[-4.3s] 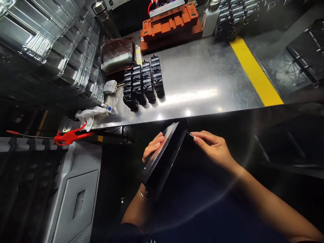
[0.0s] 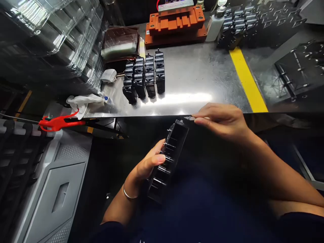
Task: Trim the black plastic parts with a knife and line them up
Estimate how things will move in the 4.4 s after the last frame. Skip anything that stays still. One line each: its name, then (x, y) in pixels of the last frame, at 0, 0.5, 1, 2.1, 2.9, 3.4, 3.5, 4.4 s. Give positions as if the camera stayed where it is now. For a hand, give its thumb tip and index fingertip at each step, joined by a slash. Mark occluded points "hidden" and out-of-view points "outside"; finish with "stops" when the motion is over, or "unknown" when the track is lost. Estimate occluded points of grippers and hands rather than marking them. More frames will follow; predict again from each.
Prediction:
black plastic housing: (170, 159) (169, 170) (171, 152) (176, 140) (177, 147) (180, 151) (179, 149) (181, 156)
slim metal trimming knife: (193, 119) (211, 123) (186, 123) (205, 137) (219, 137) (217, 141) (214, 141) (216, 137)
left hand: (166, 155)/(176, 143) (167, 163)/(182, 165) (173, 155)/(174, 141) (177, 152)/(165, 135) (175, 158)/(166, 140) (180, 160)/(177, 142) (179, 156)/(175, 142) (173, 157)/(175, 144)
right hand: (195, 121)/(191, 119) (200, 140)/(193, 138) (188, 125)/(181, 127) (197, 140)/(199, 142) (195, 154)/(209, 146) (194, 160)/(214, 152) (197, 157)/(208, 150) (199, 139)/(197, 142)

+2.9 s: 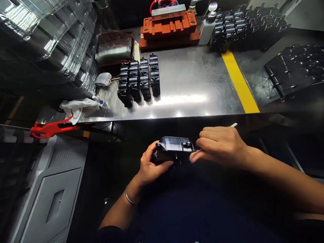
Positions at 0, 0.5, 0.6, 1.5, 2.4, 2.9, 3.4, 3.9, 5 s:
black plastic housing: (173, 150) (175, 154) (174, 153) (176, 160) (175, 158) (173, 154) (163, 138) (164, 146) (160, 147)
slim metal trimming knife: (212, 140) (210, 144) (208, 144) (210, 140) (203, 144) (199, 155) (191, 141) (186, 139) (183, 147)
left hand: (171, 162)/(162, 143) (176, 164)/(173, 145) (175, 160)/(171, 145) (168, 161)/(170, 148) (170, 162)/(174, 152) (170, 160)/(172, 141) (159, 141)/(158, 136) (162, 143)/(164, 142) (159, 145)/(160, 144)
right hand: (189, 158)/(203, 149) (188, 163)/(208, 155) (191, 161)/(202, 153) (194, 143)/(192, 145) (187, 171)/(199, 155) (192, 170)/(201, 158) (181, 139)/(178, 139) (185, 139)/(180, 137) (185, 149)/(184, 150)

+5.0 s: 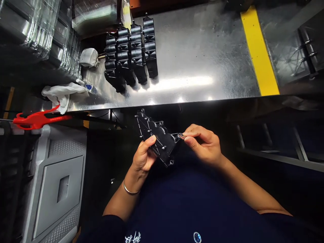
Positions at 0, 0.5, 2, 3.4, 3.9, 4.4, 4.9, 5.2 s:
black plastic housing: (157, 137) (157, 141) (175, 154) (164, 137) (165, 140) (165, 140) (168, 142) (167, 141)
slim metal trimming knife: (184, 137) (189, 150) (216, 134) (196, 148) (201, 136) (207, 126) (208, 129) (217, 148)
left hand: (156, 135)/(158, 134) (158, 157)/(161, 138) (171, 143)/(176, 161) (166, 145)/(169, 144) (166, 138)/(169, 141) (162, 138)/(164, 135) (163, 141)/(165, 138) (160, 139)/(165, 133)
right hand: (185, 140)/(184, 141) (189, 147)/(187, 152) (199, 150)/(189, 123) (184, 163)/(196, 149) (185, 148)/(196, 142) (191, 131)/(196, 134) (191, 142)/(203, 142) (209, 165)/(225, 169)

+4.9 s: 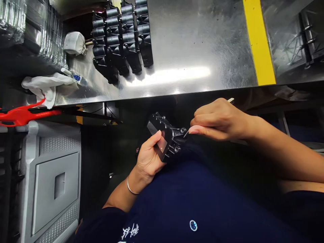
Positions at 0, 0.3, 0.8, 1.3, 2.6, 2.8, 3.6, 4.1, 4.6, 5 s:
black plastic housing: (165, 135) (165, 134) (154, 126) (155, 126) (153, 127) (156, 129) (134, 125) (143, 125) (154, 127) (163, 130)
slim metal trimming knife: (207, 119) (215, 138) (180, 121) (180, 120) (181, 119) (198, 109) (179, 122) (196, 128) (208, 122) (210, 122)
left hand: (160, 133)/(162, 130) (157, 132)/(162, 126) (152, 127)/(154, 124) (155, 129)/(160, 119) (160, 132)/(158, 133) (160, 141)/(162, 140) (156, 134)/(158, 135) (159, 127)/(162, 129) (163, 130)/(164, 130) (168, 132)/(168, 132)
right hand: (189, 133)/(200, 133) (207, 155)/(222, 158) (180, 123)/(177, 129) (178, 123)/(176, 127) (183, 116)/(179, 120) (192, 108)/(185, 115) (177, 124)/(176, 125) (180, 127)/(180, 131) (186, 152)/(193, 135) (184, 147)/(202, 139)

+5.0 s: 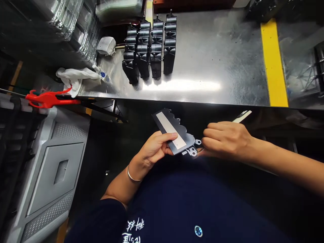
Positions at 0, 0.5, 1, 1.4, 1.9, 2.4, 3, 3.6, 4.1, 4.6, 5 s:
black plastic housing: (175, 132) (175, 132) (190, 130) (180, 147) (178, 155) (177, 149) (179, 149) (180, 149) (178, 147) stops
slim metal trimming knife: (223, 131) (221, 133) (225, 135) (209, 135) (198, 128) (191, 140) (194, 144) (197, 151) (196, 145) (196, 143) (196, 140)
left hand: (180, 135)/(179, 135) (178, 134)/(179, 134) (174, 128)/(177, 128) (176, 132)/(174, 138) (185, 140)/(180, 147) (179, 134)/(174, 141) (180, 133)/(174, 140) (181, 132)/(174, 141) (179, 128)/(173, 138) (176, 127)/(173, 137) (176, 126)/(172, 137)
right hand: (195, 151)/(212, 146) (194, 152)/(214, 147) (192, 141)/(193, 121) (192, 132)/(187, 132) (189, 131)/(186, 128) (191, 140)/(195, 150) (195, 144)/(195, 151) (189, 160)/(204, 157) (189, 156)/(199, 149) (188, 153)/(196, 146) (187, 152)/(194, 143)

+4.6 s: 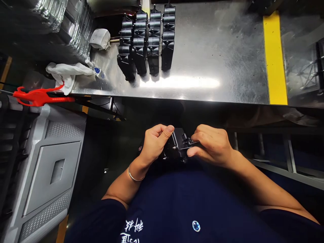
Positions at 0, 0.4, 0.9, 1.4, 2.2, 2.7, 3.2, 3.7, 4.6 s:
black plastic housing: (175, 145) (175, 144) (174, 141) (170, 144) (172, 143) (176, 143) (169, 131) (173, 129) (175, 149)
slim metal trimming knife: (194, 142) (194, 140) (200, 150) (206, 128) (189, 136) (192, 144) (199, 137) (205, 132) (191, 143)
left hand: (174, 126)/(171, 136) (174, 125)/(170, 136) (170, 121)/(167, 133) (171, 119)/(170, 129) (170, 120)/(169, 131) (170, 124)/(168, 132) (158, 119)/(162, 125) (178, 136)/(178, 132) (176, 151)/(168, 151)
right hand: (186, 153)/(194, 145) (185, 152)/(192, 142) (200, 159)/(195, 155) (194, 127)/(191, 130) (189, 139)/(188, 144) (192, 145)/(203, 156) (182, 137)/(189, 135) (189, 128)/(187, 128) (187, 160)/(187, 144)

